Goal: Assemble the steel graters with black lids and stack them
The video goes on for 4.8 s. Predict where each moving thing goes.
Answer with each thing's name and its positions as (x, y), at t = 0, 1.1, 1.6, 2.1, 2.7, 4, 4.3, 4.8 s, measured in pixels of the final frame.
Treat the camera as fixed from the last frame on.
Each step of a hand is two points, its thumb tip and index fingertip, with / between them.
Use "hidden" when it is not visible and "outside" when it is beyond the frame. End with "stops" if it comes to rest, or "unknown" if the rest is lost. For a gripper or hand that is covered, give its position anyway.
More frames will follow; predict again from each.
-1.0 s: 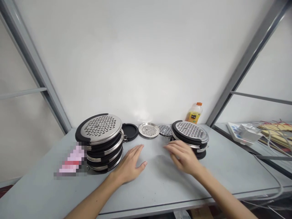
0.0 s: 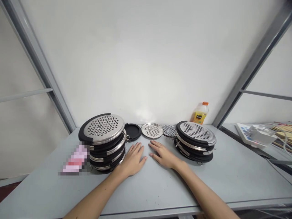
greenish round metal base tray: hidden hidden hidden (177, 106) (149, 154) stops

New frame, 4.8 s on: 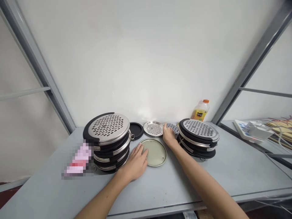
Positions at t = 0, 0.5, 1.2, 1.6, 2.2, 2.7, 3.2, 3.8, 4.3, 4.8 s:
flat perforated metal disc: (172, 128) (172, 128) (158, 119) (155, 144) (158, 151) (157, 149) (156, 152) (156, 152) (155, 152) (154, 154)
left hand: (147, 158)/(150, 152) (146, 158)/(150, 153) (146, 157)/(147, 143) (143, 156)/(144, 139) (144, 157)/(151, 149) (145, 156)/(151, 149) (146, 156)/(151, 148) (146, 156)/(148, 159) (151, 162)/(150, 158) (158, 169)/(147, 163)
right hand: (168, 131)/(167, 124) (167, 125)/(167, 120) (165, 120)/(161, 118) (169, 146)/(164, 143) (171, 155)/(167, 154) (170, 153)/(164, 149) (169, 155)/(163, 149) (167, 154)/(162, 149) (166, 156)/(161, 150) (165, 155)/(160, 147)

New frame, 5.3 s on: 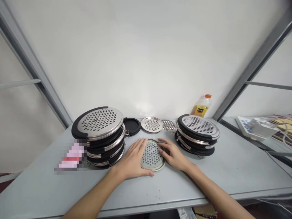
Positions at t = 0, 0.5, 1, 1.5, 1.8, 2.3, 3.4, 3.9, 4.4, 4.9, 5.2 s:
left hand: (154, 175)/(148, 139) (159, 179)/(153, 142) (159, 177)/(154, 146) (158, 176)/(154, 146) (159, 177)/(154, 147) (159, 177)/(153, 149) (156, 180)/(150, 144) (156, 178)/(149, 142) stops
right hand: (160, 150)/(156, 145) (158, 155)/(154, 144) (158, 157)/(153, 146) (158, 159)/(152, 147) (157, 157)/(153, 149) (158, 154)/(153, 147) (153, 144)/(149, 143) (152, 145)/(149, 145) (156, 141)/(151, 134) (154, 143)/(149, 141) (154, 143)/(150, 143)

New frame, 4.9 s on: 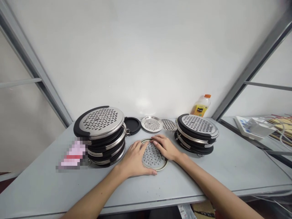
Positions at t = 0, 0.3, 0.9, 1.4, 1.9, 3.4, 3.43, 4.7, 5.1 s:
rimmed perforated steel grater cover: (151, 124) (151, 124) (151, 124) (151, 124) (151, 124) (150, 125) (150, 126) (152, 147) (152, 146)
left hand: (156, 176)/(149, 142) (156, 176)/(149, 140) (152, 169)/(146, 141) (151, 166)/(142, 141) (150, 165)/(141, 141) (146, 146)/(134, 127) (146, 146)/(135, 127) (149, 162)/(144, 135) (149, 161)/(144, 137)
right hand: (154, 142)/(149, 140) (154, 142)/(150, 142) (157, 137)/(154, 133) (156, 131)/(152, 129) (155, 129)/(153, 126) (166, 120)/(163, 120) (167, 120)/(164, 120) (157, 141)/(156, 138) (157, 141)/(156, 137)

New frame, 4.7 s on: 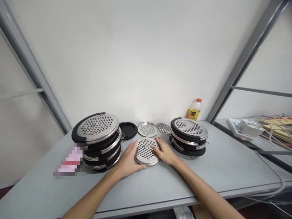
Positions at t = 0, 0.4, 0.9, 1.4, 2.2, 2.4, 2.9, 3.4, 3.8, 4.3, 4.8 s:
greenish round metal base tray: (148, 155) (148, 155) hidden hidden hidden hidden (149, 148) (150, 148) (149, 148) (149, 145) (150, 148)
rimmed perforated steel grater cover: (147, 151) (148, 150) (148, 151) (147, 150) (148, 150) (147, 147) (148, 144) (149, 143) (149, 144) (149, 143) (150, 146)
left hand: (144, 166)/(140, 140) (145, 165)/(140, 141) (147, 161)/(140, 142) (143, 153)/(142, 140) (149, 167)/(151, 149) (146, 158)/(147, 145) (142, 152)/(146, 144) (140, 149)/(138, 134) (140, 153)/(146, 145) (141, 153)/(141, 137) (139, 150)/(142, 140)
right hand: (152, 145)/(151, 142) (152, 144)/(152, 141) (154, 146)/(152, 137) (151, 147)/(148, 137) (153, 148)/(147, 142) (154, 152)/(149, 143) (157, 147)/(155, 137) (159, 145)/(153, 140) (159, 146)/(155, 136) (160, 146)/(157, 140) (158, 152)/(154, 143)

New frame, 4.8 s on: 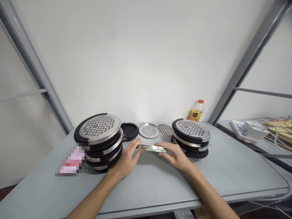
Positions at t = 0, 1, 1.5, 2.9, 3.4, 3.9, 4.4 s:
round black lid: (130, 131) (130, 131) (129, 129) (128, 129) (129, 127) (130, 126) (134, 118)
left hand: (141, 152)/(143, 141) (148, 168)/(142, 146) (146, 169)/(139, 150) unknown
right hand: (161, 153)/(156, 145) (131, 136)/(127, 133) (128, 135)/(126, 133) (125, 132)/(125, 130) (129, 130)/(132, 131) (129, 128)/(134, 130) (143, 116)/(140, 118)

